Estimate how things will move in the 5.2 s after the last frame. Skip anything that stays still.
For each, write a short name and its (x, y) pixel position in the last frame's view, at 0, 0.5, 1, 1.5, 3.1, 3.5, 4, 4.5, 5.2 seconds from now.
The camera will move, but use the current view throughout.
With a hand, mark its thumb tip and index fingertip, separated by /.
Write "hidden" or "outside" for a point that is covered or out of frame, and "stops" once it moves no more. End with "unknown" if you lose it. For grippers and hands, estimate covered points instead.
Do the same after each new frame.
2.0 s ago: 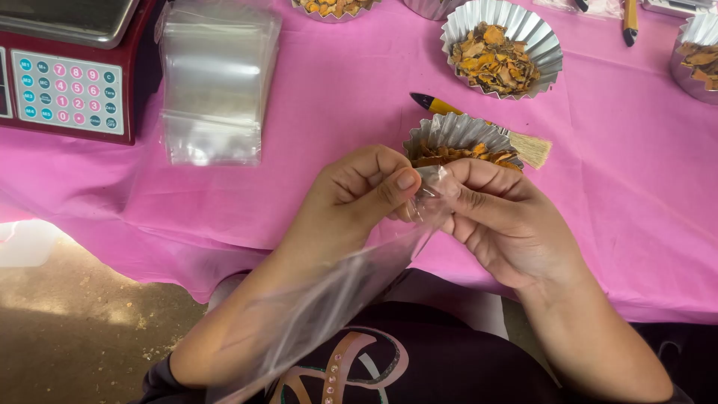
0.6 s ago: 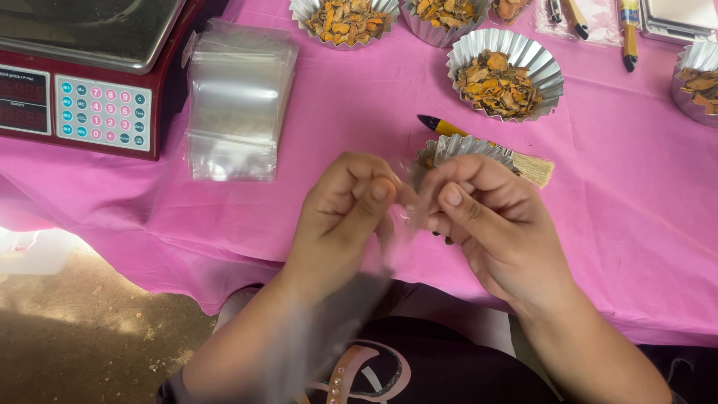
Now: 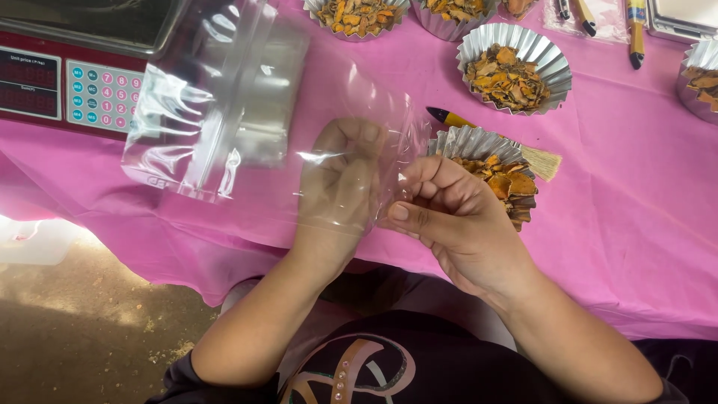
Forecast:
clear zip bag: (275, 129) (269, 137) (328, 255) (272, 234) (440, 117) (406, 161) (381, 182) (414, 166) (390, 67)
left hand: (375, 136)/(374, 146) (365, 131)/(370, 142) (381, 173)/(390, 152) (380, 174)/(383, 161) (313, 118)/(268, 92) (437, 57)/(447, 35) (421, 18)/(409, 29) unknown
right hand: (396, 213)/(400, 181) (391, 215)/(395, 182) (438, 174)/(432, 146) (433, 177)/(449, 164) (521, 89)/(538, 43) (436, 105)/(448, 56) (456, 105)/(463, 56) (483, 47)/(473, 42) (426, 93)/(433, 41)

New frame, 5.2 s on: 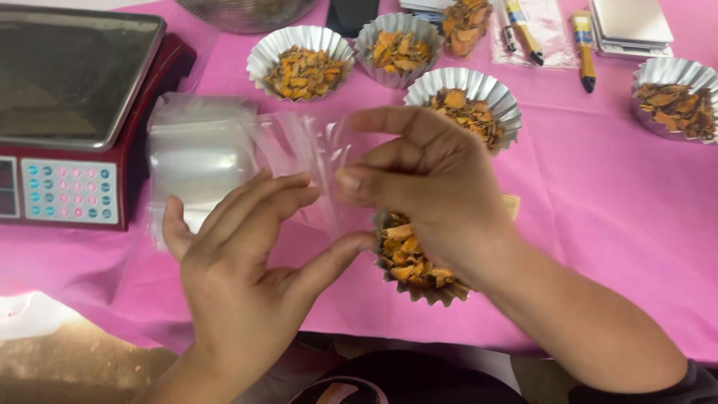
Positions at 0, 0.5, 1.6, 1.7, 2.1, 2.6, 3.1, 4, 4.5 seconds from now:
clear zip bag: (305, 163) (350, 141) (335, 179) (344, 174) (384, 173) (408, 184) (387, 101) (278, 92) (301, 124)
left hand: (365, 238)/(318, 207) (346, 216)/(309, 166) (330, 184)/(334, 176) (309, 167)/(324, 182) (329, 177)/(346, 189) (367, 112)/(372, 146) (423, 180)/(383, 21) (312, 133)/(259, 32) (344, 159)/(295, 62)
right hand: (346, 182)/(347, 130) (347, 205)/(355, 164) (360, 188)/(352, 154) (360, 186)/(353, 156) (384, 138)/(380, 145) (397, 170)/(400, 151) (407, 105)/(394, 103) (481, 85)/(455, 73) (459, 251)/(450, 228)

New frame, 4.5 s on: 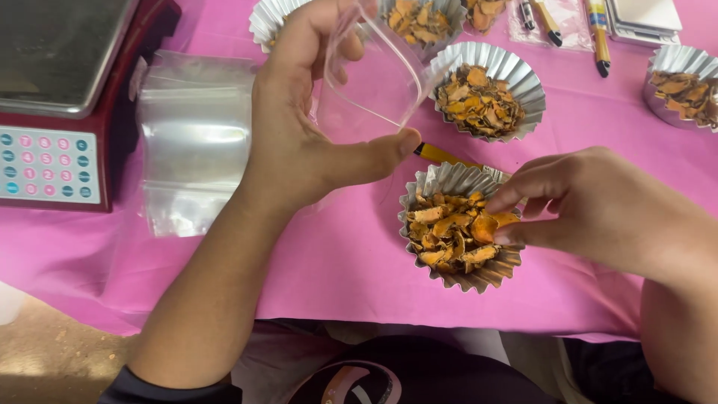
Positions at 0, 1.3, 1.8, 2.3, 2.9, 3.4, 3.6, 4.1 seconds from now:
clear zip bag: (365, 90) (395, 112) (339, 62) (346, 62) (402, 118) (464, 30) (475, 30) (393, 84)
yellow-handled paintbrush: (477, 169) (477, 169) (477, 169) (472, 164) (500, 173) (545, 193) (545, 189) (511, 178)
round dried turmeric slice: (485, 228) (409, 116) (330, 98) (337, 110) (364, 136) (422, 165) (445, 176) (501, 204)
left hand: (409, 132)/(367, 12) (432, 168)/(408, 52) (411, 104)/outside (413, 127)/outside (415, 182)/(426, 45) (493, 151)/(570, 160) (527, 144)/(581, 150) (510, 0)/outside
right hand: (500, 236)/(487, 212) (460, 70)/(471, 66) (533, 145)/(535, 129) (514, 181)/(495, 178) (513, 187)/(519, 170) (525, 196)/(539, 197) (528, 195)/(537, 200) (525, 182)/(528, 159)

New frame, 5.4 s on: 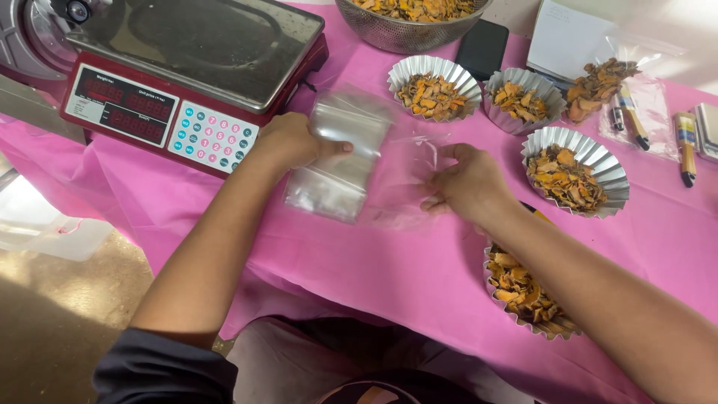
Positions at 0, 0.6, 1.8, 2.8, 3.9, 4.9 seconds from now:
stack of clear zip bags: (339, 155) (358, 153) (351, 156) (362, 153) stops
yellow-handled paintbrush: (543, 219) (543, 219) (543, 219) (601, 250) (654, 242) (692, 237)
round dried turmeric slice: (574, 265) (574, 265) (574, 265) (568, 270) (575, 253) (563, 250)
left hand: (350, 151)/(313, 137) (368, 151)/(325, 124) (365, 150)/(313, 134) (577, 241)/(577, 255) (593, 244)/(594, 227) (388, 170)/(326, 114)
right hand: (431, 176)/(436, 157) (422, 179)/(431, 160) (540, 200)/(522, 161) (601, 259)/(598, 256) (624, 258)/(630, 224) (626, 244)/(634, 220)

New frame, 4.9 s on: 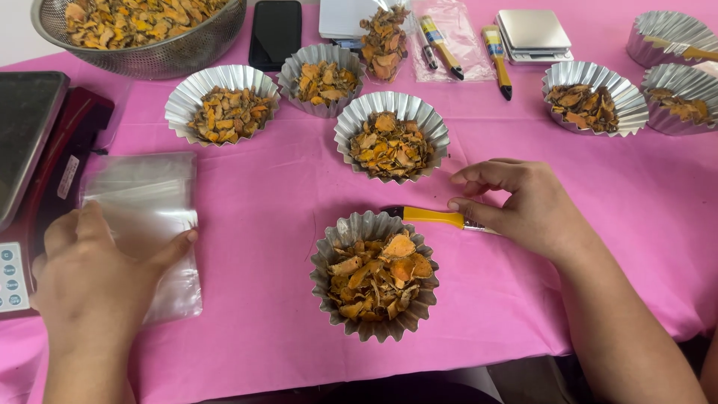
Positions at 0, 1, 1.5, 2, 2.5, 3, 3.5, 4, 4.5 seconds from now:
clear zip bag: (144, 230) (118, 172) (320, 157) (317, 81) (294, 92) (270, 141) (284, 163) (280, 158) (282, 156)
yellow-handled paintbrush: (454, 220) (421, 243) stops
left hand: (191, 237)/(83, 208) (95, 171)/(62, 145) (294, 162)/(283, 109) (258, 139)/(262, 104) (266, 146)/(259, 142) (305, 173)/(294, 162) (312, 182)/(305, 169) (297, 165)/(303, 176) (295, 171)/(302, 175)
right hand: (453, 211)/(453, 181) (464, 203)/(461, 179) (428, 157)/(399, 84) (426, 15)/(425, 3) (425, 35)/outside (291, 199)/(284, 154) (310, 159)/(305, 166) (323, 149)/(306, 159) (314, 154)/(312, 169)

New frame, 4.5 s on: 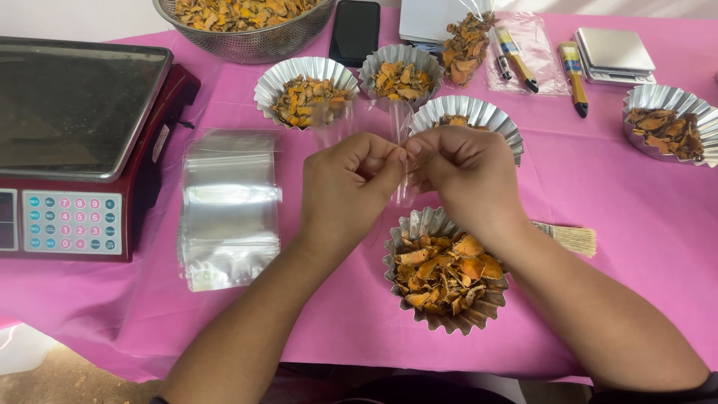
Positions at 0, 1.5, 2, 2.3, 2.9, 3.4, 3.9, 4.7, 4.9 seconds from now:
clear zip bag: (381, 140) (391, 166) (398, 172) (408, 177) (423, 184) (427, 186) (400, 167) (305, 138) (369, 156)
left hand: (393, 156)/(400, 160) (417, 222)/(403, 111) (442, 209)/(409, 119) (452, 217)/(432, 129) (456, 229)/(421, 119) (456, 244)/(426, 137) (447, 233)/(403, 102) (332, 213)/(324, 58) (410, 234)/(365, 78)
right hand: (411, 143)/(405, 157) (421, 156)/(444, 185) (409, 178)/(416, 170) (414, 190)/(420, 195) (394, 191)/(403, 180) (427, 181)/(424, 176) (418, 165)/(417, 160) (378, 200)/(382, 195) (427, 209)/(435, 195)

